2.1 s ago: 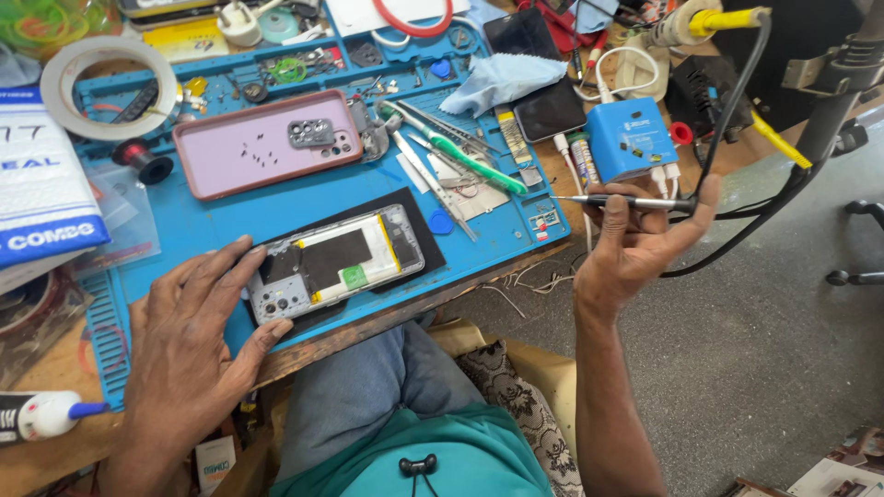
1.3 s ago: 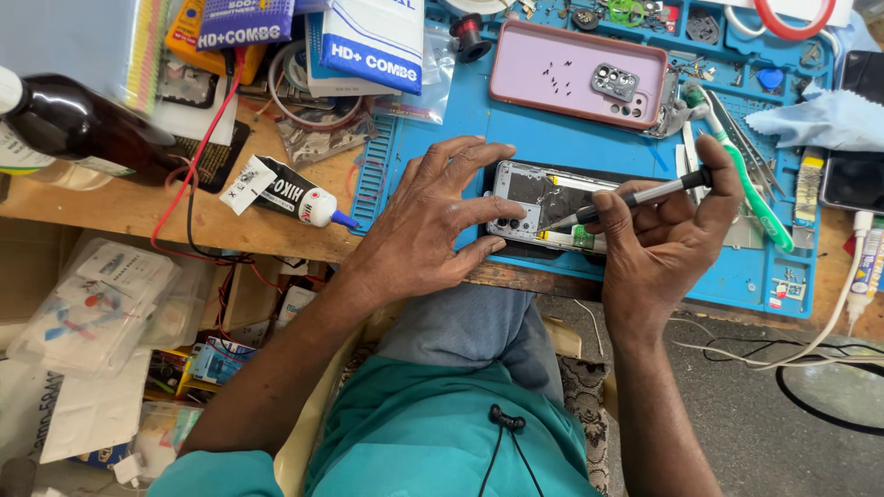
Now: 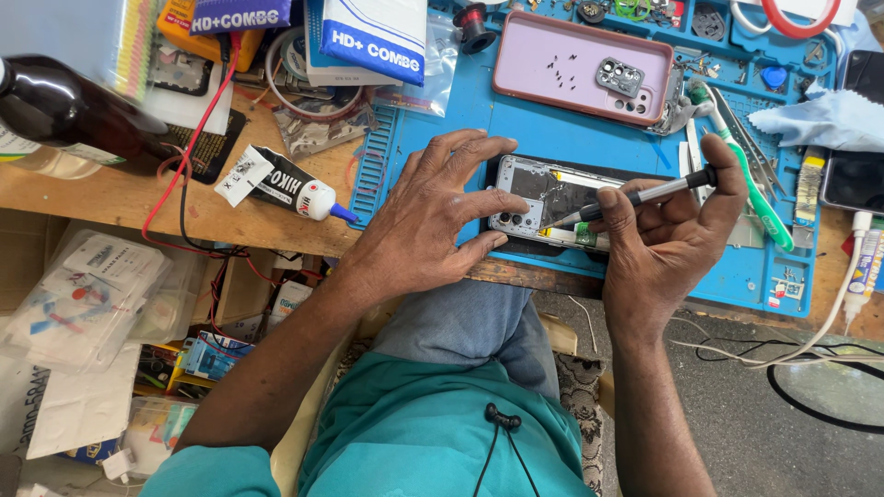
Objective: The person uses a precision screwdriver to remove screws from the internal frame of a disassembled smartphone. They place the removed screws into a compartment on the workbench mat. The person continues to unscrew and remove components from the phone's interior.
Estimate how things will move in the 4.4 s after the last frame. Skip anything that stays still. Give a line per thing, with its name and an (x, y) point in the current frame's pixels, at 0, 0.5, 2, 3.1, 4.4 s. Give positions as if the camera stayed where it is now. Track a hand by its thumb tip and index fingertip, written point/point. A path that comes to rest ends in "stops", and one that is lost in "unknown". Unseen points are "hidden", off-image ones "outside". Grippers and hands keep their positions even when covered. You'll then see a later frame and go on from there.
black and silver precision screwdriver: (635, 199) hidden (533, 233) hidden hidden
left hand: (498, 248)/(517, 211) (500, 246)/(517, 211) (471, 249)/(489, 185) (477, 246)/(491, 183) (471, 239)/(487, 180)

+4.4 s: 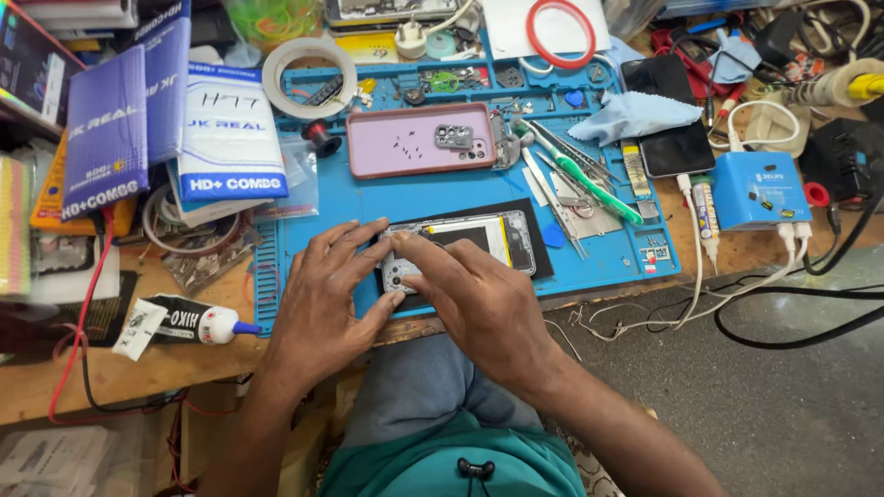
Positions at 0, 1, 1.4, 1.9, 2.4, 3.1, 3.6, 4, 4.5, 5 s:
black and silver precision screwdriver: hidden (752, 260) (754, 263) (729, 253) (522, 191) (523, 230) (598, 222) (553, 229) (444, 231) (440, 231)
left hand: (397, 297)/(391, 239) (385, 310)/(369, 234) (384, 310)/(370, 235) (392, 299)/(383, 234) (433, 243)/(432, 219) (366, 203)/(365, 197) (370, 180)/(359, 179) (342, 234)/(361, 257) (341, 224)/(366, 255) (345, 223)/(369, 253)
right hand: (416, 288)/(405, 242) (729, 250)/(844, 255) (732, 253)/(846, 262) (714, 242)/(833, 245) (503, 187)/(589, 134) (511, 233)/(598, 181) (577, 243)/(668, 210) (534, 239)/(639, 206) (416, 239)/(514, 202) (417, 237)/(505, 204)

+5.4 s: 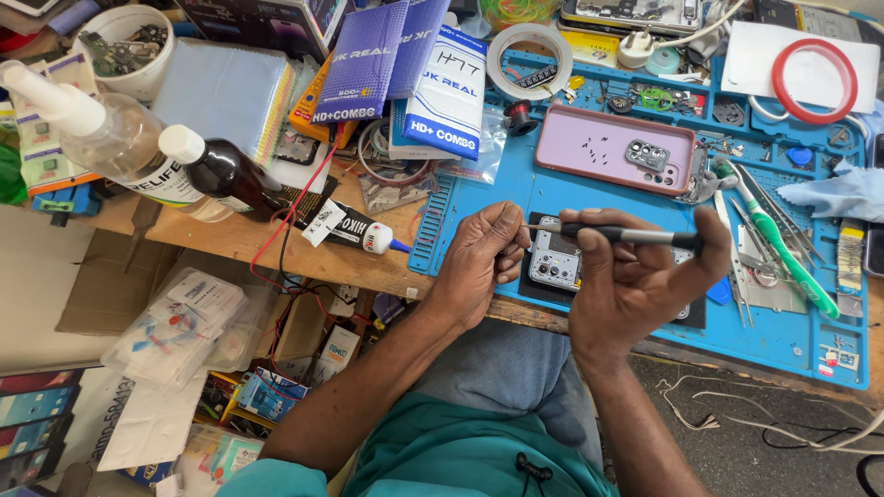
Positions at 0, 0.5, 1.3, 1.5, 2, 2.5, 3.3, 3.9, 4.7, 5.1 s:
black and silver precision screwdriver: (615, 235) (623, 221) (566, 214) (576, 212) (590, 241) (616, 239) (653, 248) (625, 272) (587, 273) (654, 261)
left hand: (511, 207)/(517, 243) (505, 204)/(504, 245) (528, 216)/(534, 253) (535, 216)/(541, 254) (520, 212)/(521, 255) (512, 208)/(519, 250) (519, 218)/(549, 242) (536, 291)/(552, 224) (511, 256)/(511, 235) (513, 265)/(520, 240)
right hand: (588, 229)/(691, 221) (605, 214)/(688, 177) (536, 243)/(545, 228) (545, 236)/(557, 232) (594, 236)/(572, 246) (597, 244)/(727, 218) (627, 251)/(758, 234) (606, 277)/(686, 242) (573, 279)/(643, 240) (631, 258)/(735, 231)

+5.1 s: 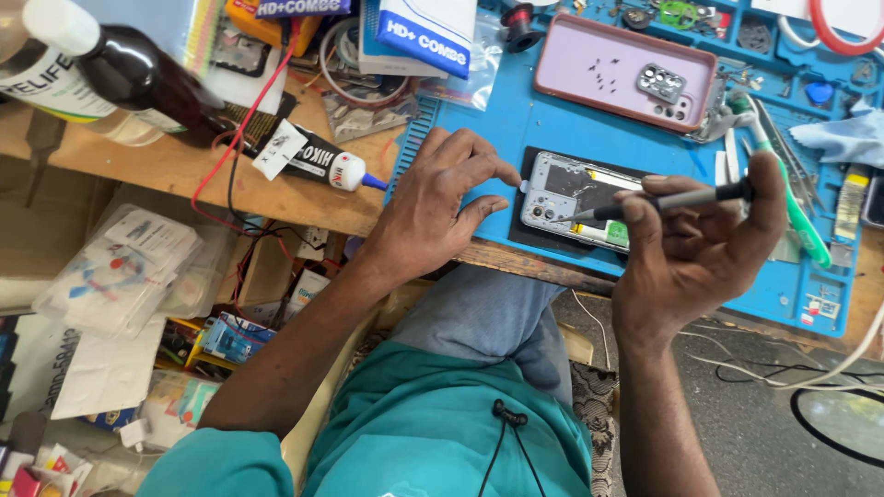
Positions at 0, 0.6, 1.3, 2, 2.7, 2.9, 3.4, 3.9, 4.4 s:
black and silver precision screwdriver: (656, 204) (644, 185) (641, 195) (610, 203) (590, 196) (592, 195) (597, 202) (713, 255) outside
left hand: (503, 207)/(512, 179) (509, 219)/(521, 194) (517, 234)/(536, 166) (523, 238)/(544, 158) (520, 234)/(544, 159) (520, 236)/(545, 157) (522, 233)/(549, 158) (509, 236)/(539, 164) (489, 238)/(520, 155)
right hand: (632, 201)/(749, 173) (620, 185)/(718, 142) (610, 197)/(720, 161) (573, 208)/(607, 155) (569, 210)/(606, 156) (562, 213)/(599, 154) (566, 220)/(605, 155) (688, 253)/(840, 245) outside

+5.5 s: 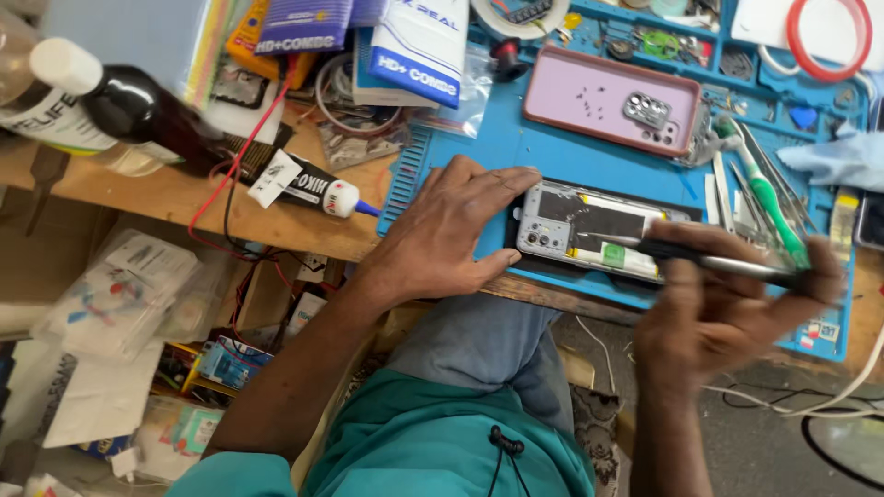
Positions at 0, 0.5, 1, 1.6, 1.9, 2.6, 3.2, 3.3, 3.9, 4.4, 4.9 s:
black and silver precision screwdriver: (698, 258) (625, 242) (625, 244) (581, 218) (571, 210) (556, 196) (562, 199) (557, 208) outside outside outside
left hand: (506, 259)/(529, 168) (511, 261)/(533, 170) (514, 261)/(534, 171) (517, 261)/(537, 186) (514, 260)/(535, 186) (513, 259)/(532, 168) (514, 259)/(537, 163) (514, 259)/(538, 161) (498, 260)/(520, 172) (478, 260)/(498, 171) (478, 264)/(498, 172)
right hand: (677, 258)/(793, 255) (605, 243)/(679, 227) (608, 243)/(682, 229) (562, 231)/(602, 171) (533, 223)/(550, 163) (528, 221)/(528, 160) (533, 221)/(541, 153) (546, 231)/(558, 153) outside outside outside

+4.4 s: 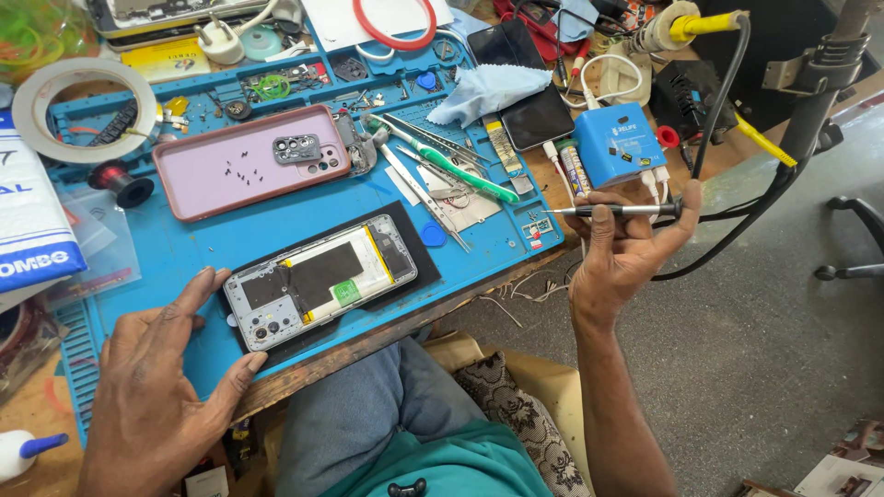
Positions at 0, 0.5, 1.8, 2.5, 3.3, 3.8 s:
black and silver precision screwdriver: (622, 210) (614, 204) (474, 217) (477, 218) (477, 216) (448, 218)
left hand: (258, 363)/(207, 275) (262, 365)/(211, 274) (277, 355)/(222, 269) stops
right hand: (600, 206)/(686, 193) (598, 203)/(683, 186) (457, 221)/(526, 175) (459, 220)/(530, 178) (459, 219)/(532, 176) (431, 228)/(475, 175)

